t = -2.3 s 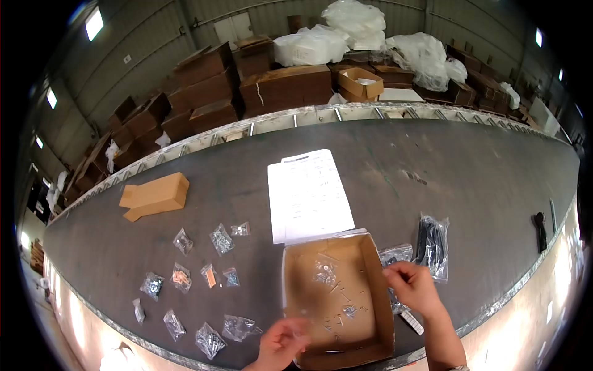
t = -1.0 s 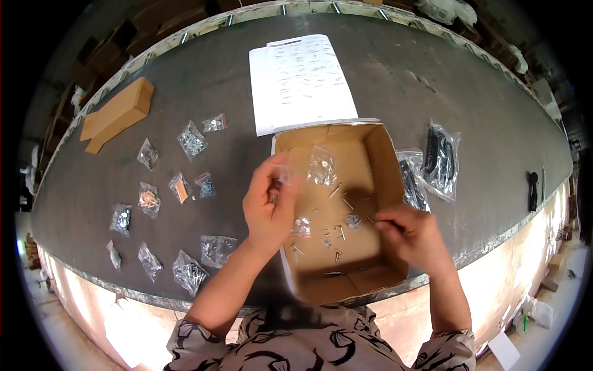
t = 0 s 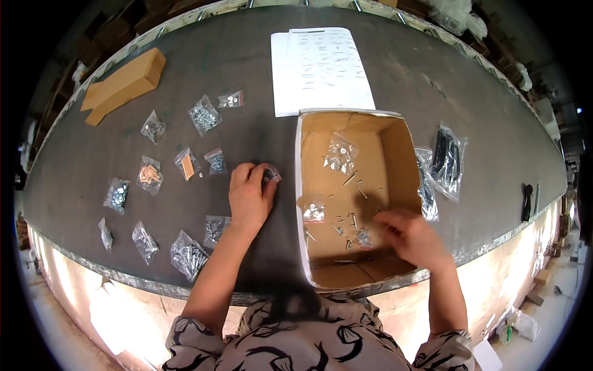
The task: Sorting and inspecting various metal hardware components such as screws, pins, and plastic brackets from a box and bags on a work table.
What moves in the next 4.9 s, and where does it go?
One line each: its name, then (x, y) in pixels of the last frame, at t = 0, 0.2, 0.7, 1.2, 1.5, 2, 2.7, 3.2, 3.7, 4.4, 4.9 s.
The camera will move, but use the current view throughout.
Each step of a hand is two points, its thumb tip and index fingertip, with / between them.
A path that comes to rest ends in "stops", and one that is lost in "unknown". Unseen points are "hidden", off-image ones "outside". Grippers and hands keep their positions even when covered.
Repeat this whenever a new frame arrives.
thin metal screw: (444, 189) (454, 186) (465, 182) (444, 181) (437, 173) hidden hidden hidden hidden hidden hidden
left hand: (272, 182)/(265, 167) (274, 182)/(265, 167) (271, 186)/(257, 172) (214, 234)/(220, 236) (235, 221)/(236, 221) unknown
right hand: (386, 232)/(381, 218) (459, 191)/(457, 183) (468, 189)/(468, 181) (444, 183)/(449, 184) (438, 176)/(443, 178) (447, 173)/(457, 162) (449, 172)/(458, 161) (446, 168)/(454, 157) (447, 170)/(456, 160) (446, 176)/(455, 165) (449, 183)/(459, 172)

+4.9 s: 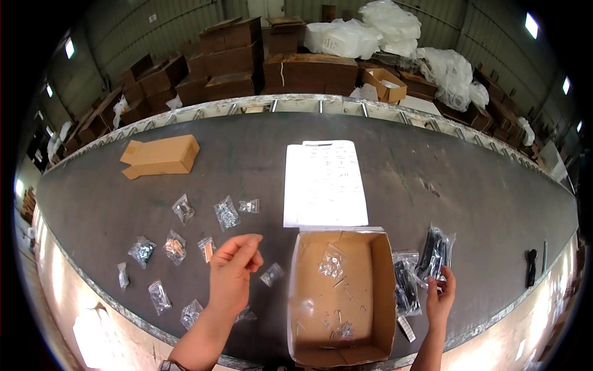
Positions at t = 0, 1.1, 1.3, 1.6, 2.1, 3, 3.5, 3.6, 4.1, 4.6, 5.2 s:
silver screw: hidden hidden hidden hidden hidden (356, 309) (353, 314) (354, 313) (358, 317) (335, 319) (277, 314)
thin metal screw: hidden hidden hidden hidden hidden (410, 312) (357, 318) (358, 317) (365, 317) (390, 307) hidden
left hand: (251, 241)/(261, 240) (339, 285)/(342, 284) (340, 277)/(342, 276) (344, 284)/(343, 280) (351, 280)/(348, 275) (346, 308)/(358, 299) (346, 314)/(356, 305) (349, 315)/(359, 306) (350, 317)/(358, 297) (327, 327)/(335, 319) (268, 315)/(278, 305)
right hand: (432, 279)/(443, 268) (431, 321)/(434, 317) (430, 320)/(432, 316) unknown

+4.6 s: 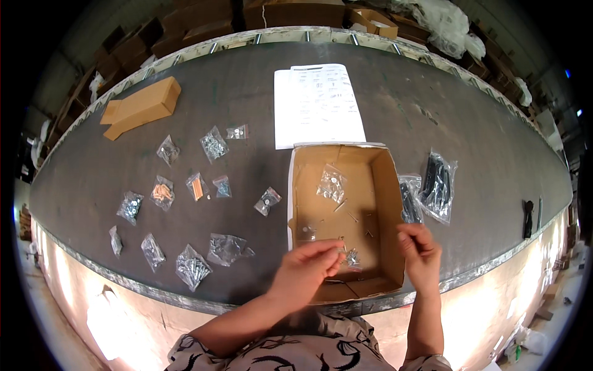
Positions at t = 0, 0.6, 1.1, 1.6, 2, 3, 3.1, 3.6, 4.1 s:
silver screw: (341, 245) (276, 243) (257, 230) (263, 218) (270, 228) (254, 219) stops
left hand: (333, 255)/(341, 244) (266, 244)/(275, 231) (248, 232)/(256, 223) (256, 215)/(265, 218) (261, 217)/(270, 229) (244, 207)/(256, 219) stops
right hand: (400, 238)/(398, 231) (359, 185)/(353, 179) (368, 211)/(361, 195) (363, 223)/(355, 214) (354, 248)/(353, 238) (361, 256)/(367, 250) (357, 260)/(363, 254) (358, 259)/(365, 254) (329, 280)/(337, 269)

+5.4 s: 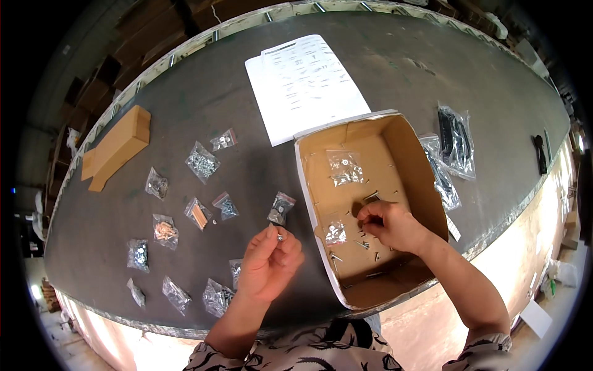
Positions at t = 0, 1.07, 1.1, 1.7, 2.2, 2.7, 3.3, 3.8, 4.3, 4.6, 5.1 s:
silver screw: (280, 237) (276, 236) (276, 237) (316, 250) (374, 236) (377, 238) (378, 247) (377, 247) (367, 262) (360, 258) (365, 263)
silver screw: hidden hidden hidden (392, 213) (390, 239) (383, 240) (385, 252) (383, 249) (372, 265) (365, 261) (369, 266)
left hand: (269, 229)/(280, 238) (264, 227)/(278, 238) (263, 228)/(278, 239) (305, 245)/(320, 250) (358, 234)/(372, 237) (365, 236)/(376, 239) (365, 245)/(379, 239) (367, 245)/(381, 242) (357, 254)/(369, 262) (355, 256)/(372, 255) (357, 260)/(374, 260)
right hand: (366, 228)/(364, 220) (350, 233)/(351, 227) (353, 233)/(355, 227) (401, 211)/(397, 206) (390, 248)/(394, 240) (382, 249)/(387, 240) (380, 262)/(391, 251) (380, 258)/(388, 240) (367, 270)/(371, 257) (367, 267)/(369, 254) (366, 273)/(370, 258)

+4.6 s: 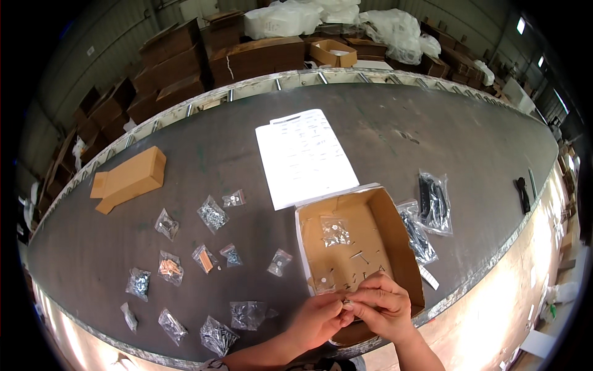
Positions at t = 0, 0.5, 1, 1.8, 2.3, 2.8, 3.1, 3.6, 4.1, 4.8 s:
silver screw: (345, 301) (348, 305) (356, 308) (336, 312) (211, 265) (299, 342) (294, 342) (291, 321) (289, 319) hidden
silver screw: (347, 302) (351, 307) (358, 311) hidden hidden hidden hidden hidden hidden hidden
left hand: (340, 300)/(354, 299) (342, 303)/(355, 303) (347, 307)/(358, 311) (327, 311)/(339, 309) (206, 268)/(213, 267) (294, 343)/(303, 345) (288, 340)/(299, 346) (284, 321)/(294, 324) (282, 319)/(294, 322) (282, 329)/(289, 334)
right hand: (350, 308)/(351, 297) (349, 313)/(352, 300) (356, 317)/(358, 305) (373, 313)/(375, 302) (386, 298)/(385, 295) (305, 347)/(302, 336) (298, 346)/(292, 338) (297, 326)/(294, 317) (295, 323)/(293, 315) (297, 333)/(290, 326)

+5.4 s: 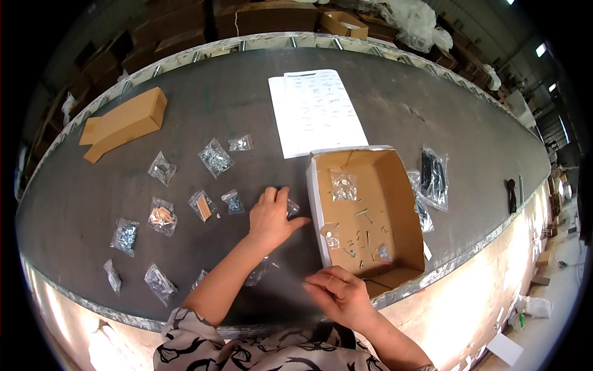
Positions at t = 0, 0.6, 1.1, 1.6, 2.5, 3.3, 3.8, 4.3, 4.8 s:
small clear zip bag of screws and white caps: (290, 207) (278, 210) (273, 210) (300, 237) (317, 252) (292, 236) (278, 231) stops
silver screw: hidden (306, 288) (300, 287) (324, 253) (327, 258) (326, 264) (320, 274) (340, 282) (350, 274)
left hand: (300, 216)/(288, 190) (281, 203)/(272, 204) (273, 210)/(269, 204) (303, 241)/(304, 231) (317, 263)/(319, 244) (291, 238)/(293, 227) (294, 254)/(297, 246) (333, 288)/(343, 288) (341, 281)/(350, 276)
right hand: (311, 289)/(312, 281) (313, 291)/(312, 283) (307, 290)/(306, 282) (328, 261)/(329, 251) (330, 268)/(333, 259) (328, 268)/(329, 264) (326, 280)/(329, 273) (351, 283)/(350, 275) (360, 280)/(356, 266)

